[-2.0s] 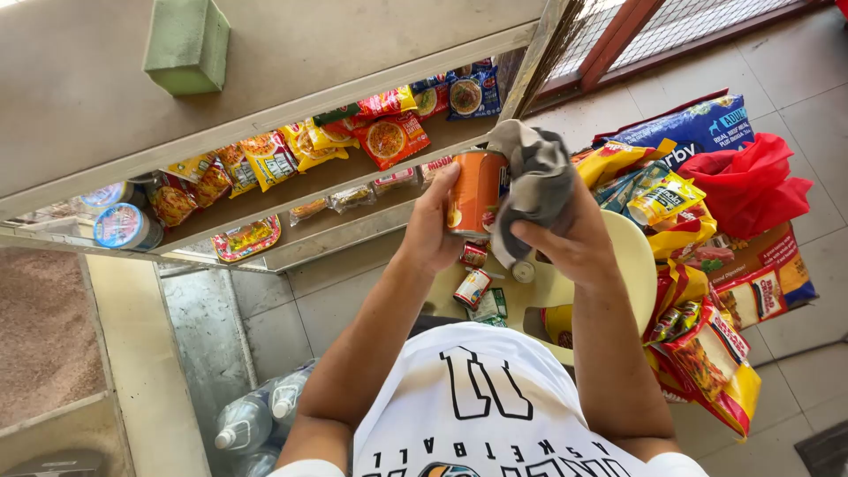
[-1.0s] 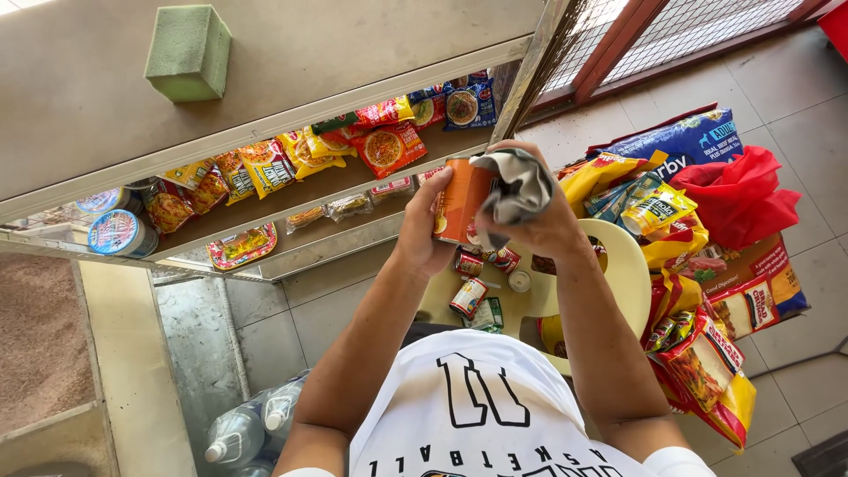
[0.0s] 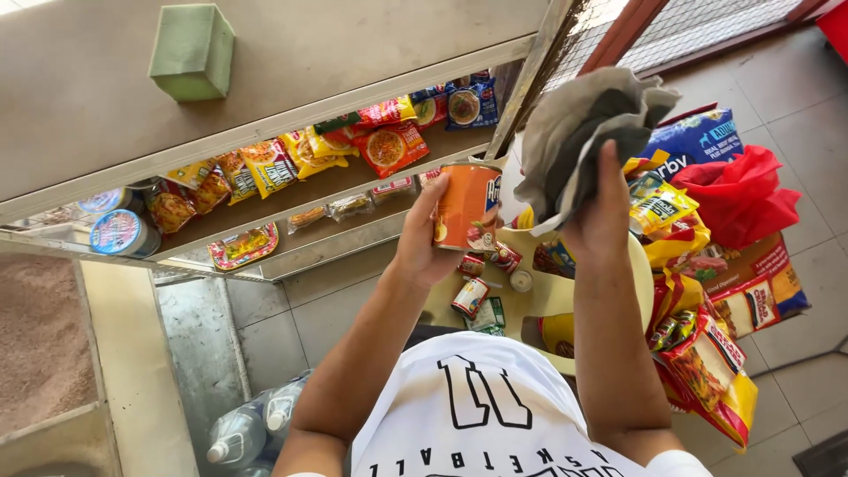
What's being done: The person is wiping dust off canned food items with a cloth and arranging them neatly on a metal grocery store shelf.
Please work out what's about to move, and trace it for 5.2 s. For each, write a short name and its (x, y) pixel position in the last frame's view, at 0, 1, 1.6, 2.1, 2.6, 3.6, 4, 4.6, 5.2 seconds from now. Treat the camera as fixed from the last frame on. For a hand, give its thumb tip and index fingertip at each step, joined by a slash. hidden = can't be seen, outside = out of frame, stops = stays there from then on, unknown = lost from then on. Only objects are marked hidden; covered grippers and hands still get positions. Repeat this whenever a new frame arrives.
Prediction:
orange Argentina beef loaf can: (468, 207) (459, 215) (463, 204) (462, 216) (468, 222) (466, 202) (481, 211) (492, 215) (480, 216)
gray cleaning cloth: (587, 142) (490, 190) (572, 163) (506, 198) (514, 163) (548, 172) (534, 179) (553, 158) (520, 207)
left hand: (437, 174)/(468, 175) (458, 191)/(457, 170) (430, 176)/(472, 177) (447, 191)/(464, 171) (458, 197)/(465, 174) (445, 182)/(459, 169) (471, 190)/(475, 167) (485, 189)/(482, 169) (479, 187)/(492, 171)
right hand: (610, 145)/(582, 126) (451, 255)/(480, 146) (615, 155)/(566, 138) (460, 270)/(504, 149) (468, 194)/(514, 152) (542, 220)/(545, 176) (492, 220)/(524, 173) (506, 175)/(548, 143) (481, 260)/(527, 145)

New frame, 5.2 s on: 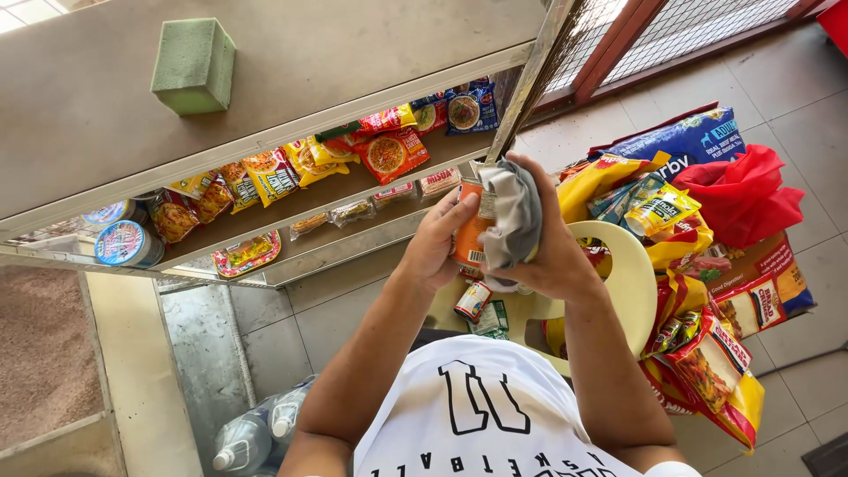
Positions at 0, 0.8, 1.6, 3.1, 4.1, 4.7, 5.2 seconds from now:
orange Argentina beef loaf can: (473, 225) (484, 234) (452, 222) (470, 217) (467, 231) (466, 221) (481, 235)
gray cleaning cloth: (511, 216) (517, 186) (486, 211) (555, 179) (500, 200) (545, 171) (531, 172)
left hand: (472, 196)/(485, 180) (468, 193)/(482, 186) (448, 192)/(469, 194) (443, 186)/(472, 190) (446, 189)/(485, 200) (429, 179)/(476, 196) (456, 191)/(490, 205)
right hand: (474, 269)/(518, 154) (489, 202)/(510, 163) (471, 265)/(506, 157) (580, 181)/(556, 176) (456, 270)/(496, 166) (577, 200)/(551, 174) (483, 205)/(526, 160)

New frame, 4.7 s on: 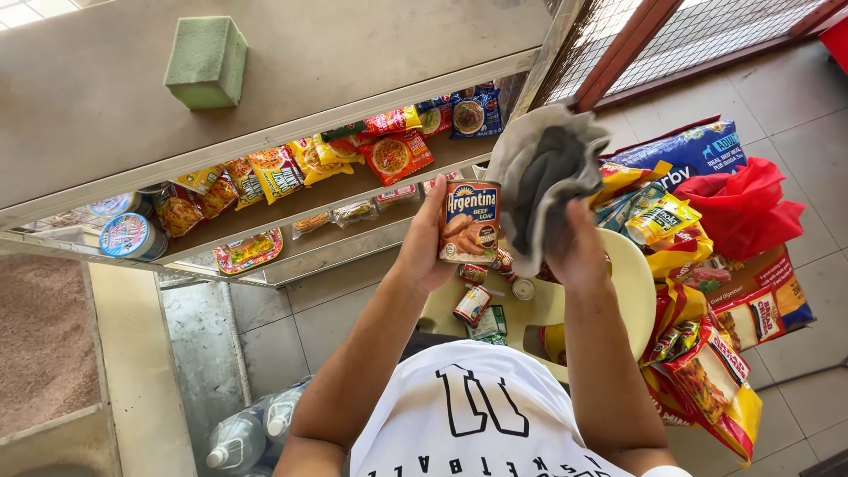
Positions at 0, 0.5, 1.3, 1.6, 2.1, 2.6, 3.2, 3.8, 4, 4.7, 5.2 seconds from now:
orange Argentina beef loaf can: (470, 223) (485, 237) (497, 242) (471, 227) (487, 248) (471, 247) (466, 229) (475, 251) (471, 255) (458, 241) (420, 236)
gray cleaning cloth: (550, 175) (537, 175) (562, 154) (563, 194) (537, 174) (508, 197) (560, 182) (522, 194) (509, 219) (525, 176) (456, 218)
left hand: (435, 180)/(481, 198) (462, 192)/(495, 207) (476, 194)/(492, 213) (439, 178)/(484, 198) (472, 193)/(498, 209) (466, 194)/(477, 205) (435, 187)/(477, 197) (468, 203)/(483, 197) (467, 203)/(481, 201) (439, 210)/(458, 206) (412, 208)/(432, 178)
right hand: (581, 204)/(556, 178) (488, 207)/(532, 163) (540, 169)/(559, 153) (604, 208)/(573, 187) (501, 203)/(547, 156) (460, 238)/(517, 174) (604, 201)/(583, 190) (487, 226)/(523, 182) (470, 257)/(509, 184) (535, 177)/(534, 161) (406, 274)/(472, 166)

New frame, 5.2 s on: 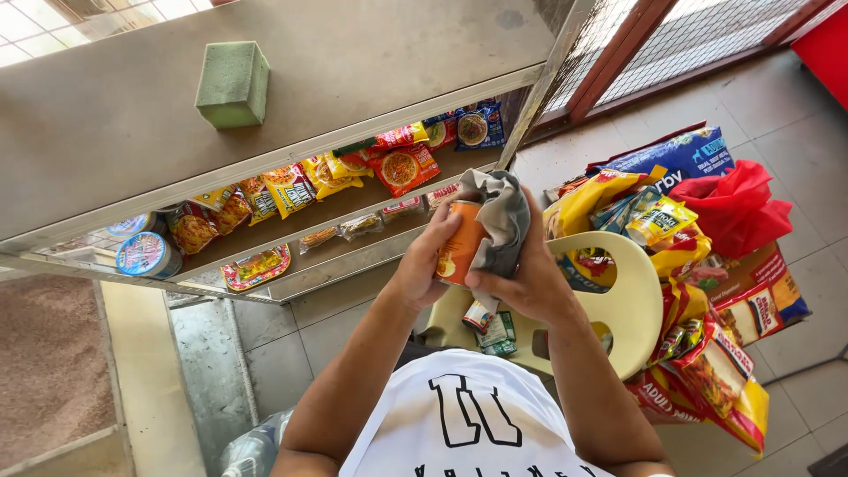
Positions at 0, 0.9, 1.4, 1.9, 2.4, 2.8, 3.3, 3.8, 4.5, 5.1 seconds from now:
orange Argentina beef loaf can: (461, 244) (396, 256) (393, 226) (411, 235) (418, 240) (421, 207) (432, 219) (442, 217) (427, 197) (432, 203)
gray cleaning cloth: (501, 225) (423, 195) (496, 212) (450, 188) (448, 190) (527, 162) (458, 181) (463, 163) (526, 175) (436, 197)
left hand: (455, 217)/(470, 189) (387, 214)/(406, 195) (370, 182)/(408, 197) (400, 198)/(419, 194) (415, 196)/(424, 186) (396, 173)/(424, 179) (415, 168)/(442, 172) (415, 168)/(453, 179) (407, 171)/(428, 175) (411, 175)/(433, 182)
right hand: (455, 279)/(513, 177) (386, 212)/(435, 164) (548, 236)/(518, 202) (415, 221)/(454, 173) (406, 226)/(442, 171) (560, 126)/(527, 120) (422, 212)/(458, 137) (437, 179)/(468, 132) (557, 170)/(531, 157) (425, 253)/(439, 164)

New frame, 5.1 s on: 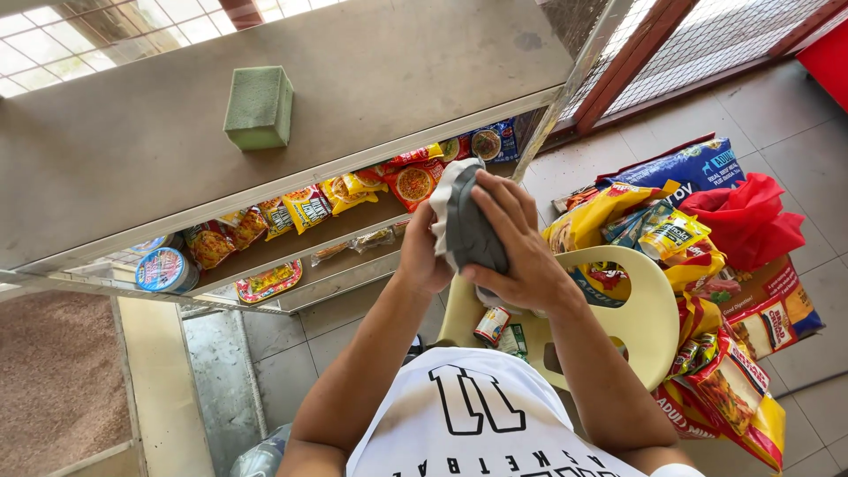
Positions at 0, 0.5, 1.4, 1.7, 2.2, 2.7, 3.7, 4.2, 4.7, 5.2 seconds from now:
orange Argentina beef loaf can: (458, 223) (463, 229) (461, 209) (475, 225) (475, 234) (460, 218) (465, 235) (467, 235) (463, 226) (464, 241)
gray cleaning cloth: (468, 221) (502, 190) (553, 185) (558, 207) (526, 194) (488, 199) (504, 205) (495, 210) (539, 187) (503, 216)
left hand: (437, 195)/(458, 201) (452, 193)/(470, 189) (453, 196)/(456, 163) (453, 191)/(461, 169) (461, 186)/(483, 184) (454, 183)/(461, 171) (451, 183)/(477, 203) (452, 188)/(477, 197) (427, 181)/(476, 195) (449, 190)/(464, 185)
right hand: (456, 276)/(471, 188) (488, 189)/(498, 148) (561, 161)/(555, 154) (594, 195)/(570, 189) (492, 215)/(520, 173) (447, 251)/(494, 152) (472, 231)/(507, 149) (464, 252)/(491, 157) (579, 152)/(553, 150) (465, 249)/(497, 172)

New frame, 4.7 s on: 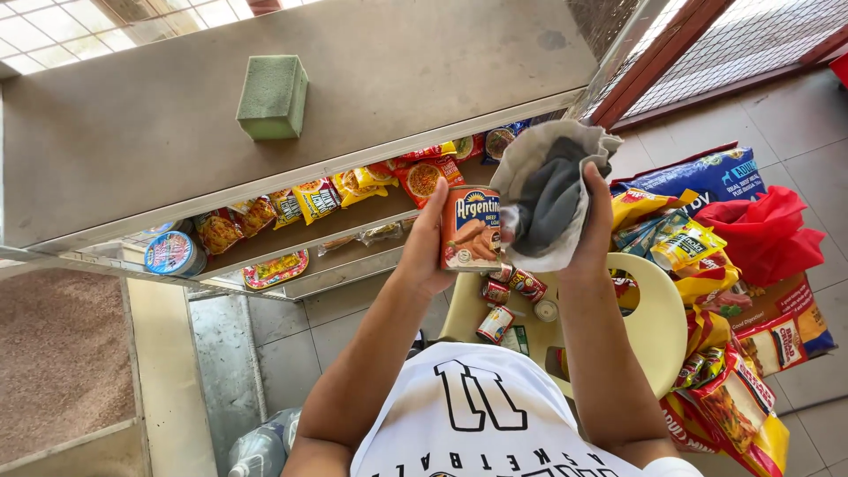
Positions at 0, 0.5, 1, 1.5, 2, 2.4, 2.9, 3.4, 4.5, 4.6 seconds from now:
orange Argentina beef loaf can: (472, 228) (472, 243) (473, 249) (480, 231) (470, 236) (471, 249) (471, 242) (480, 233) (464, 229) (458, 235)
gray cleaning cloth: (551, 192) (513, 220) (507, 205) (554, 190) (512, 230) (505, 223) (567, 202) (527, 219) (523, 209) (499, 230)
left hand: (437, 181)/(486, 196) (458, 191)/(474, 186) (467, 192)/(479, 185) (456, 200)/(468, 174) (448, 194)/(474, 178) (466, 205)/(480, 187) (440, 197)/(488, 189) (460, 194)/(477, 168) (462, 205)/(457, 177) (472, 208)/(464, 175)
right hand: (595, 158)/(568, 154) (472, 252)/(508, 175) (473, 251)/(510, 164) (594, 163)/(564, 159) (482, 290)/(523, 168) (467, 278)/(494, 172) (613, 188)/(577, 166) (493, 284)/(514, 189) (500, 259)/(517, 180) (468, 287)/(499, 175)

